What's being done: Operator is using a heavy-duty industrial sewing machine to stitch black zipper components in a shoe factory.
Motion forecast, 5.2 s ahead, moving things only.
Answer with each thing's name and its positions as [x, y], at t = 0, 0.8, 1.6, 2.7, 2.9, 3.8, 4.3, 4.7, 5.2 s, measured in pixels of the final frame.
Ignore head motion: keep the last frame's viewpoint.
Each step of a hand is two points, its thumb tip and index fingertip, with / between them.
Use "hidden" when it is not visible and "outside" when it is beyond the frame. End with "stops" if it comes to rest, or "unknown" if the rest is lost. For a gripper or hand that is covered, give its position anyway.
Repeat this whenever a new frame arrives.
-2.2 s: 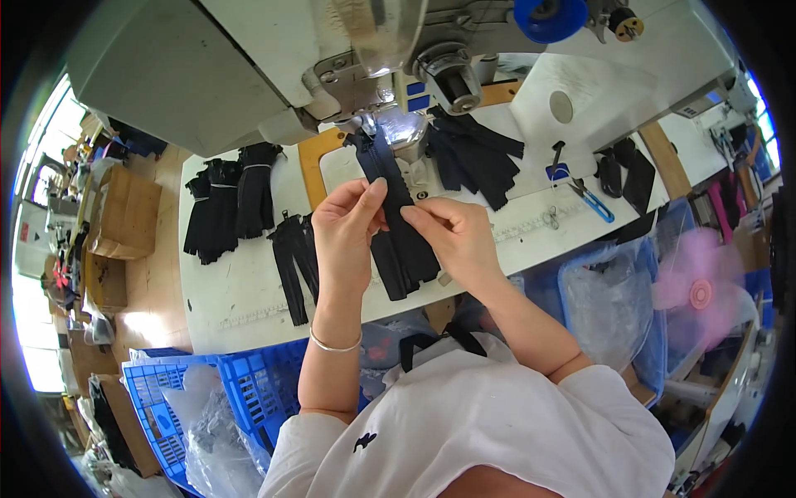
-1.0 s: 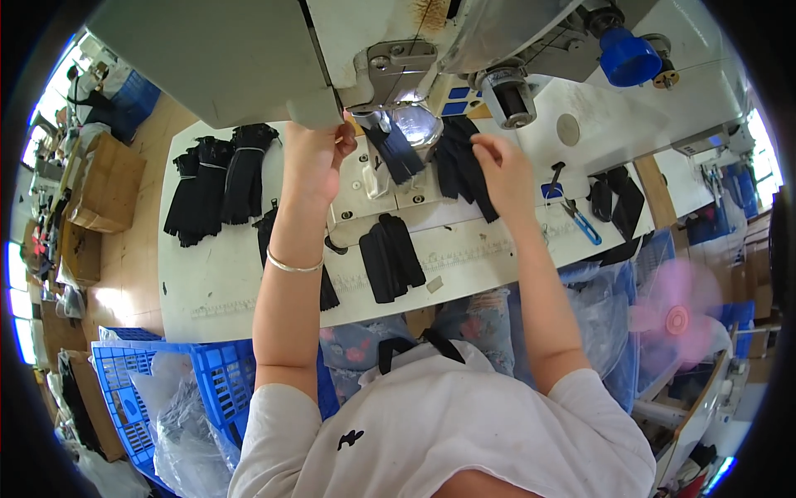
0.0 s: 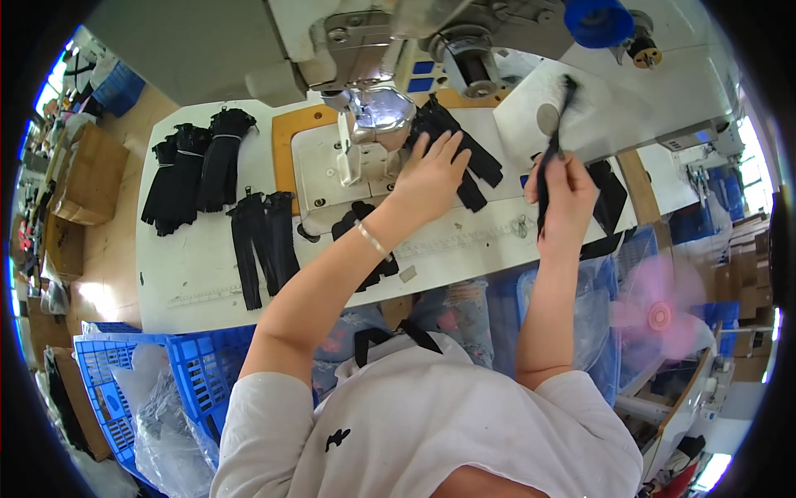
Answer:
black zipper: [551, 156] [419, 274] [386, 276] [377, 201] [370, 193] [371, 191] [368, 182] [362, 143] [289, 178]
left hand: [461, 182]/[468, 151] [361, 244]/[357, 224] [349, 229]/[350, 218] [349, 135]/[353, 125] [344, 116]/[348, 110] [361, 173]/[355, 170] [357, 153]/[353, 159] [333, 105]/[327, 106] [271, 153]/[270, 163]
right hand: [544, 154]/[534, 168] [412, 261]/[409, 263] [382, 252]/[381, 243] [370, 166]/[376, 173] [367, 144]/[372, 154] [383, 211]/[386, 212] [383, 190]/[386, 194] [385, 169]/[382, 173] [457, 146]/[462, 139]

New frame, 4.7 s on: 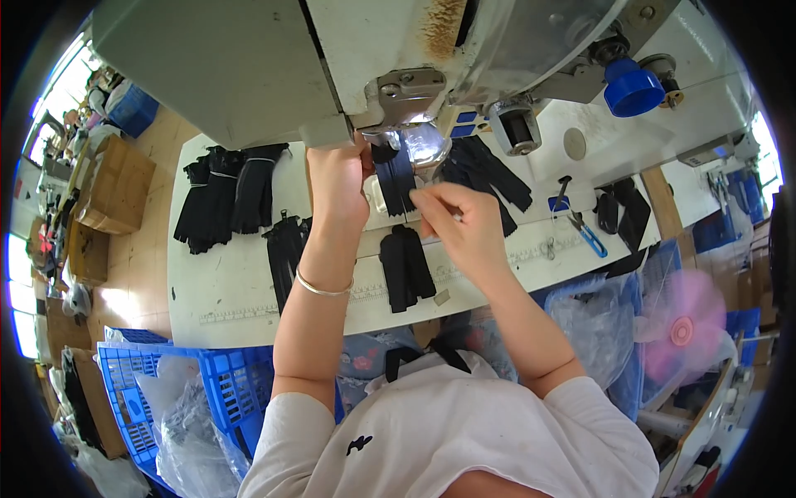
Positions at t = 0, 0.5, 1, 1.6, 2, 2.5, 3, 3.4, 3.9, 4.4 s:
black zipper: [396, 177] [324, 208] [306, 273] stops
black zipper: hidden [488, 185] [468, 249] [447, 301] [446, 281] [426, 292] [424, 289] [411, 233] [404, 216] [404, 216]
left hand: [364, 135]/[358, 137] [304, 182]/[304, 192] [447, 288]/[443, 268] [439, 283]/[424, 256] [394, 247]/[389, 233] [401, 258]/[398, 243] [401, 254]/[397, 236] [385, 186]/[388, 173] [376, 147]/[376, 144] [392, 201]/[384, 205]
right hand: [417, 200]/[414, 203] [484, 169]/[489, 162] [478, 246]/[486, 225] [450, 291]/[452, 286] [442, 271]/[446, 262] [424, 271]/[426, 263] [420, 262]/[424, 263] [403, 214]/[416, 223] [399, 176]/[406, 186] [410, 232]/[418, 237]

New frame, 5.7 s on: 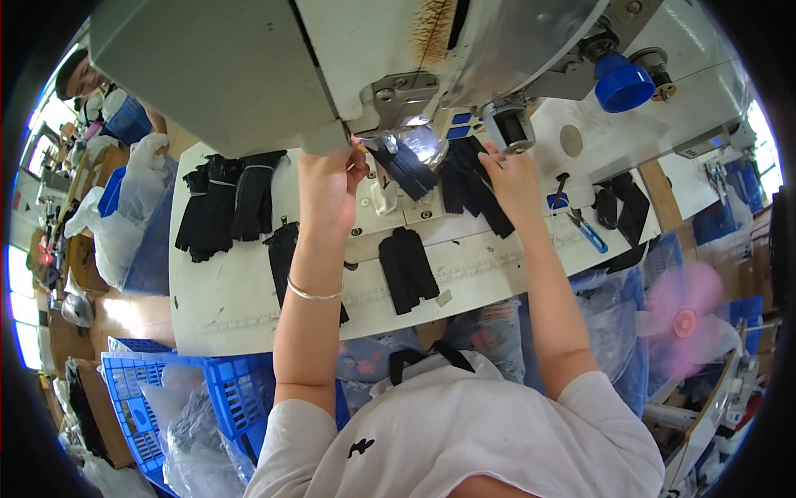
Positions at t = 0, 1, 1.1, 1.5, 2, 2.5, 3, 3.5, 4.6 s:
black zipper: [404, 168] [324, 278] [324, 278] [324, 278] [324, 278] [324, 278] [324, 278] [324, 278] hidden
black zipper: [485, 189] [448, 316] [443, 308] [441, 288] [432, 291] [429, 284] [412, 227] stops
left hand: [350, 138]/[347, 141] [428, 289]/[418, 289] [429, 292]/[422, 288] [392, 264]/[385, 247] [404, 266]/[405, 255] [399, 238]/[399, 223] [386, 159]/[385, 151] [390, 171]/[385, 168] [379, 156]/[379, 159]
right hand: [482, 161]/[486, 151] [462, 328]/[468, 325] [452, 317]/[455, 314] [439, 276]/[444, 277] [426, 276]/[427, 272] [421, 260]/[425, 262] [408, 187]/[415, 194] [409, 200]/[417, 204] [408, 189]/[411, 198]

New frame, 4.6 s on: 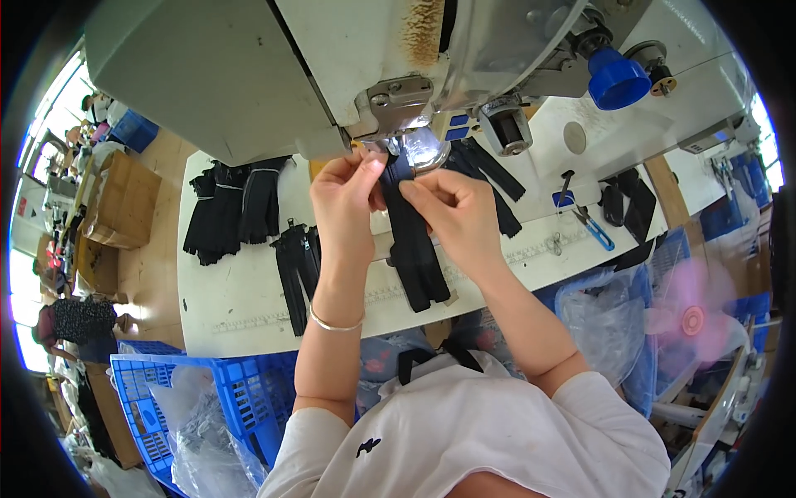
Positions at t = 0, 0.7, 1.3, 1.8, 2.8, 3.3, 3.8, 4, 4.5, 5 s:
black zipper: [413, 228] [360, 187] [330, 271] [330, 271] [330, 271] [330, 271] [330, 271] hidden hidden hidden
black zipper: hidden [489, 178] [506, 181] [483, 276] [454, 290] [444, 298] [437, 289] [428, 301] [436, 287] [417, 232]
left hand: [377, 156]/[377, 159] [326, 155]/[329, 161] [500, 210]/[501, 188] [486, 285]/[479, 265] [397, 254]/[388, 244] [418, 276]/[416, 260] [418, 274]/[415, 255] [404, 272]/[398, 252] [400, 245]/[391, 227] [384, 165]/[382, 155]
right hand: [406, 188]/[410, 197] [489, 154]/[493, 145] [509, 158]/[511, 155] [499, 276]/[500, 273] [452, 280]/[454, 274] [438, 281]/[439, 272] [447, 247]/[443, 239] [490, 249]/[483, 244] [425, 267]/[424, 259] [408, 190]/[415, 201]

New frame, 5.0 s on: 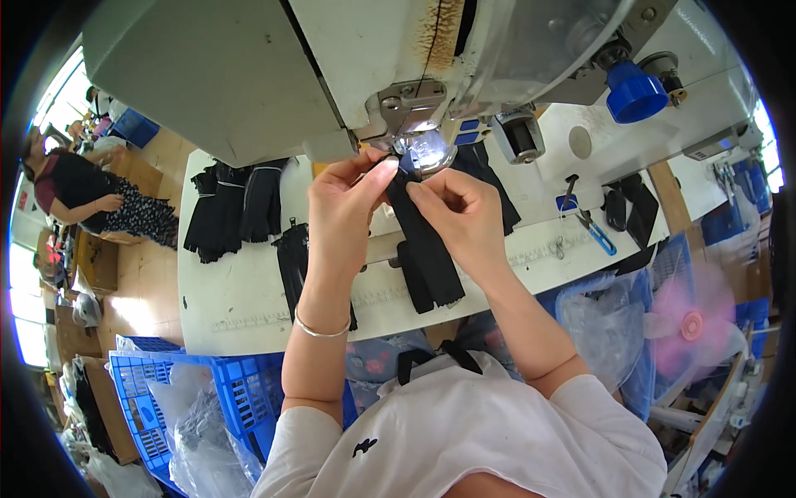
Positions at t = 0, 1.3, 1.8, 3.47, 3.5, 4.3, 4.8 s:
black zipper: [422, 233] [412, 227] [412, 229] [341, 208] [332, 217] [342, 270] [342, 270]
black zipper: hidden hidden [502, 192] [502, 192] [502, 192] [531, 181] [497, 283]
left hand: [390, 166]/[387, 155] [395, 200]/[392, 210] [397, 202]/[396, 209] [318, 171]/[317, 180] [311, 193]/[311, 202] [491, 217]/[493, 193] [494, 291]/[486, 279]
right hand: [414, 191]/[420, 202] [415, 240]/[424, 248] [412, 248]/[425, 259] [462, 347]/[462, 343] [463, 345]/[463, 341] [531, 172]/[532, 172] [502, 290]/[503, 288]

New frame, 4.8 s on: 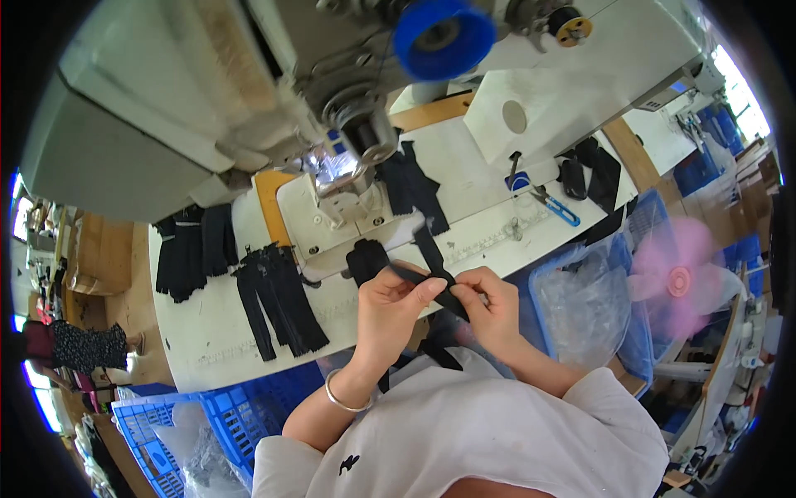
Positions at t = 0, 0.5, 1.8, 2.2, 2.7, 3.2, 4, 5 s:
black zipper: [442, 281] [403, 331] [415, 298] [419, 295] [392, 282] [381, 288] [341, 247] [344, 238]
left hand: [444, 289]/[435, 278] [381, 313]/[372, 311] [364, 248]/[355, 244] [363, 250]/[354, 247] [361, 253]/[359, 243] [358, 264]/[350, 248] [314, 193]/[313, 179] [331, 219]/[330, 225]
right hand: [456, 285]/[458, 282] [420, 335]/[424, 330] [415, 285]/[417, 280] [419, 283]/[422, 278] [389, 265]/[390, 259] [379, 265]/[382, 261] [339, 222]/[351, 222] [361, 252]/[370, 254]

